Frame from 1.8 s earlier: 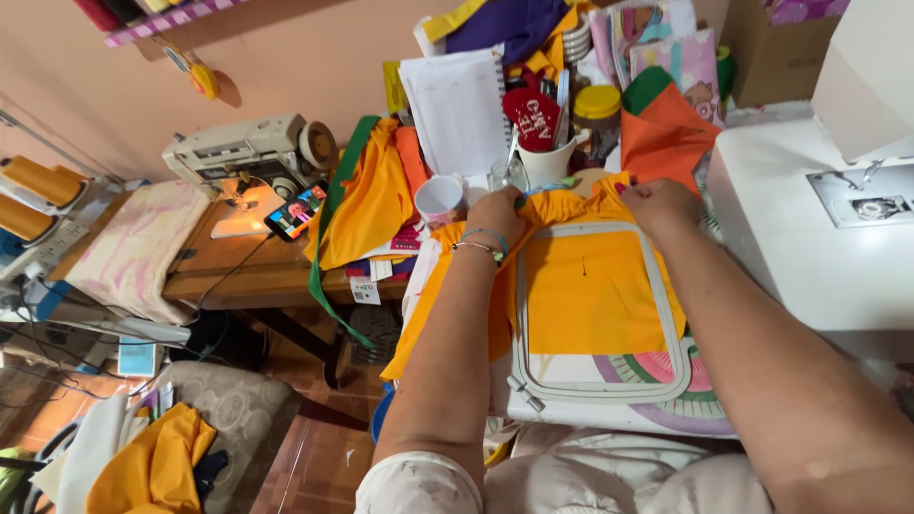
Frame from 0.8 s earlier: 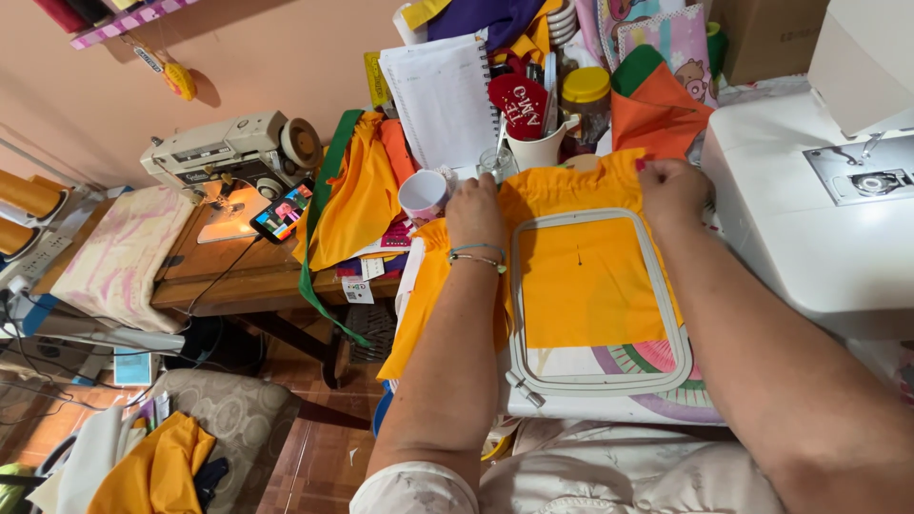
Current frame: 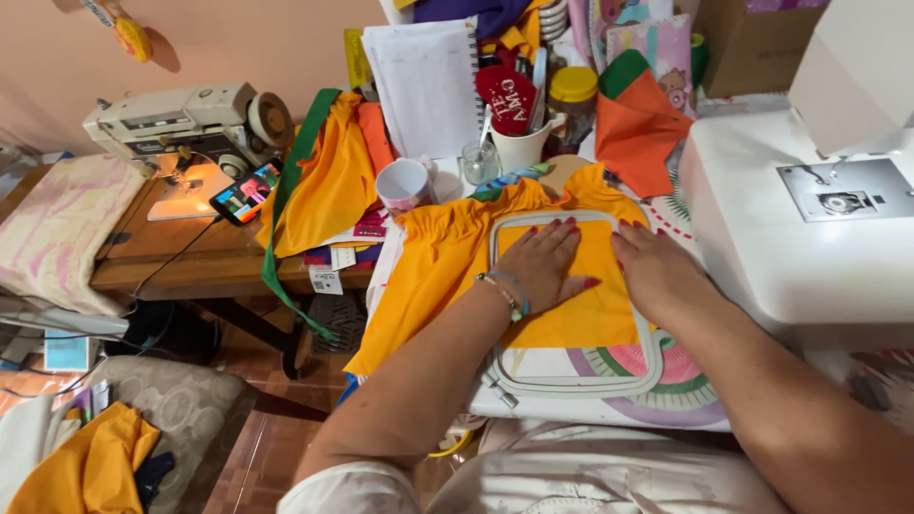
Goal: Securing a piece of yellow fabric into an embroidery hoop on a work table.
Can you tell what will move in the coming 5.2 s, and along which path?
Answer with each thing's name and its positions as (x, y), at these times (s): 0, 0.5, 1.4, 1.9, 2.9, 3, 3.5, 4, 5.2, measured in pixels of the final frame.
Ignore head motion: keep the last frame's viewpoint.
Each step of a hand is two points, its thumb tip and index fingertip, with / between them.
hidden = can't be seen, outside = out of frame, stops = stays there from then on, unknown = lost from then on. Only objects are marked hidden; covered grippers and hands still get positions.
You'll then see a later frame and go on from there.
yellow gathered fabric with green ties: (507, 271) (506, 271) (510, 282) (493, 290) (507, 286) (517, 287) (524, 291) (517, 282) (504, 287)
grey embroidery hoop: (574, 303) (567, 301) (571, 314) (568, 311) (559, 325) (556, 326) (573, 319) (570, 304) (567, 307)
left hand: (592, 281)/(577, 233) (605, 312)/(610, 254) (543, 233)/(534, 176) (561, 270)/(529, 235) (539, 259)/(537, 227) (523, 237)/(531, 217) (538, 241)/(542, 227) (509, 274)/(518, 266) (493, 284)/(473, 256)
right hand: (628, 259)/(612, 235) (628, 230)/(627, 192) (575, 244)/(565, 237) (621, 185)/(616, 177) (684, 386)/(668, 369) (843, 395)/(839, 375) (748, 383)/(760, 371) (635, 338)/(644, 336) (498, 250)/(470, 247)

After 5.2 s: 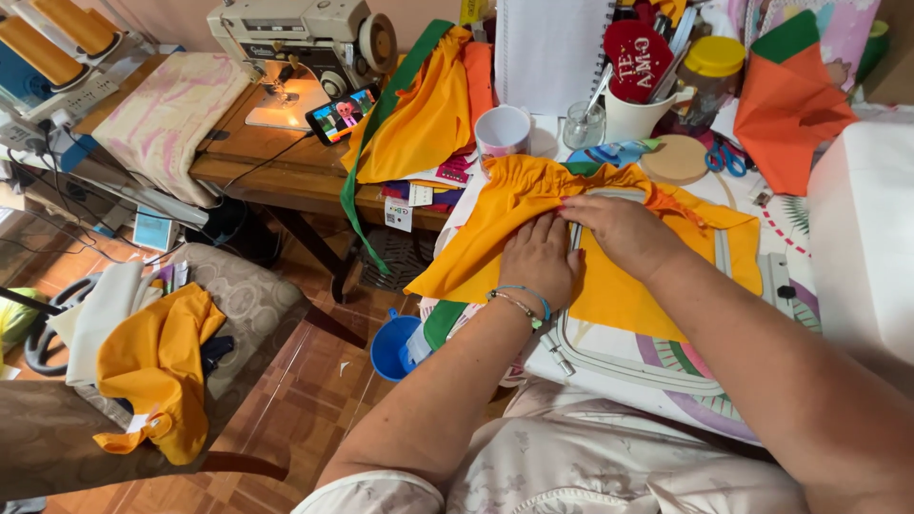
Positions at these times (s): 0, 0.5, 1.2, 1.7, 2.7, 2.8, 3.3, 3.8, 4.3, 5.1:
yellow gathered fabric with green ties: (586, 257) (594, 259) (611, 248) (608, 244) (596, 251) (597, 249) (597, 253) (602, 255) (637, 322) (614, 322)
grey embroidery hoop: (643, 293) (645, 295) (663, 296) (663, 299) (659, 297) (657, 294) (657, 295) (663, 292) (707, 371) (683, 367)
left hand: (577, 251)/(561, 219) (576, 253)/(563, 220) (699, 224)/(742, 218) (695, 220)/(733, 216) (687, 224)/(723, 214) (654, 220)/(685, 199) (607, 217)/(597, 196) (608, 210)/(602, 191) (573, 401)/(526, 437) (573, 406)/(582, 423)
right hand: (588, 218)/(560, 209) (620, 224)/(602, 217) (697, 269)/(690, 255) (739, 239)/(731, 212) (719, 245)/(725, 234) (719, 251)/(730, 230) (707, 303)/(732, 262) (703, 330)/(716, 291) (737, 510)/(736, 483) (735, 451)/(732, 501)

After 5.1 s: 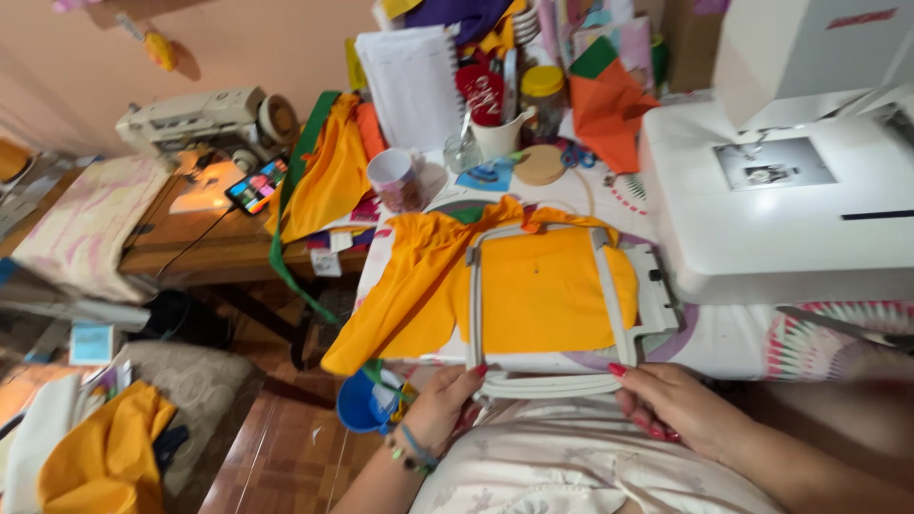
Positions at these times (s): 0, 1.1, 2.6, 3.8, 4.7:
yellow gathered fabric with green ties: (493, 286) (623, 203) (689, 163) (639, 165) (639, 165)
grey embroidery hoop: (550, 307) (692, 197) (768, 159) (694, 159) hidden
left hand: (484, 368)/(496, 383) (598, 254)/(605, 194) (686, 187)/(667, 169) (472, 245)/(438, 212) (406, 168)/(338, 132)
right hand: (616, 369)/(623, 411) (782, 120)/(847, 96) outside/(893, 129) (711, 331)/(682, 308) (479, 240)/(471, 221)

